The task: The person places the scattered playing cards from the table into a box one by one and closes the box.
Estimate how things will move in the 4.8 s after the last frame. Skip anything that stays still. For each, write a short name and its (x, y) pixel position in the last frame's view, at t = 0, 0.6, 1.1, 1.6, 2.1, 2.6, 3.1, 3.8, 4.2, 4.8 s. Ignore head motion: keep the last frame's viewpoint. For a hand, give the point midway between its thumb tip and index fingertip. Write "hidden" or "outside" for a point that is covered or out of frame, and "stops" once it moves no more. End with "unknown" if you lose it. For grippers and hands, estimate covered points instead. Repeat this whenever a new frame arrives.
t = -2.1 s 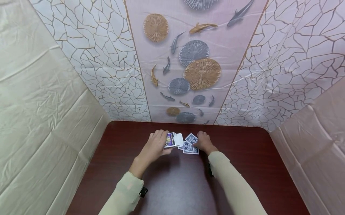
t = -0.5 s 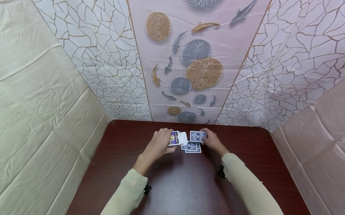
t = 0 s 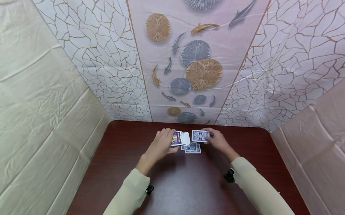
blue-backed playing card: (201, 136) (202, 132) (202, 132) (197, 133) (195, 135) (193, 138) (193, 138) (191, 139) (189, 139) (187, 139)
right hand: (206, 133) (209, 130) (208, 129) (204, 131) (202, 132) (200, 136) (201, 133) (204, 134) (200, 134) (195, 135)

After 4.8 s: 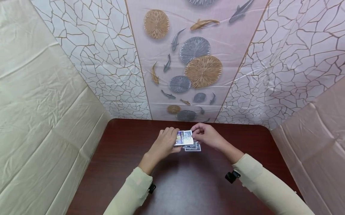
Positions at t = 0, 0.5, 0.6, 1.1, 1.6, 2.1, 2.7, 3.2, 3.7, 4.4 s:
purple and white card box: (178, 138) (178, 138) (178, 138) (178, 138) (177, 138) (170, 138) (168, 138) stops
left hand: (183, 138) (183, 138) (183, 139) (182, 138) (181, 138) (173, 139) stops
right hand: (195, 133) (194, 135) (194, 136) (191, 136) (191, 137) (194, 138) (193, 140) (193, 140) (193, 142) (193, 143)

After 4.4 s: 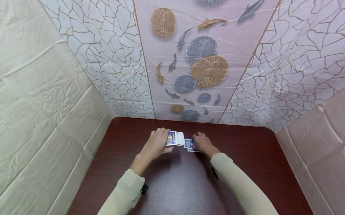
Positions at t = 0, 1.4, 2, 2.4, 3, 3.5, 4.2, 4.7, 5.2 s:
purple and white card box: (171, 139) (171, 139) (170, 139) (171, 139) (173, 140) (174, 140) (181, 140) (185, 140) (189, 140)
blue-backed playing card: (191, 144) (191, 144) (193, 144) (193, 144) (195, 146) (200, 146) (206, 142) (212, 135) (207, 137)
left hand: (174, 139) (174, 139) (174, 139) (174, 139) (175, 140) (177, 140) (184, 140) (188, 140) (191, 141)
right hand: (196, 144) (197, 143) (200, 143) (200, 143) (202, 144) (207, 143) (214, 140) (220, 134) (216, 136)

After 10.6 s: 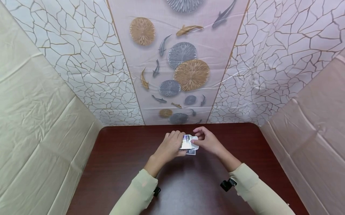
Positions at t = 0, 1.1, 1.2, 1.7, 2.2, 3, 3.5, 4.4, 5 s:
purple and white card box: (185, 142) (175, 141) stops
blue-backed playing card: (190, 152) (190, 152) (190, 152) (187, 150) (187, 150) (187, 151) (187, 151) (191, 147) (192, 144)
left hand: (189, 142) (178, 142) stops
right hand: (197, 136) (196, 138) (194, 140) (192, 148) (193, 149) (193, 150) (194, 148) (199, 145) (200, 143)

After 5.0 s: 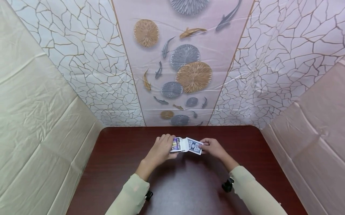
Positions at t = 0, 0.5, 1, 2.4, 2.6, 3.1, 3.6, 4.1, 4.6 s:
blue-backed playing card: (194, 146) (198, 141) (202, 139) (196, 144) (196, 144) (195, 144) (192, 144) stops
right hand: (202, 145) (206, 141) (210, 137) (204, 141) (203, 142) (201, 141) (201, 138) (200, 139) (198, 140)

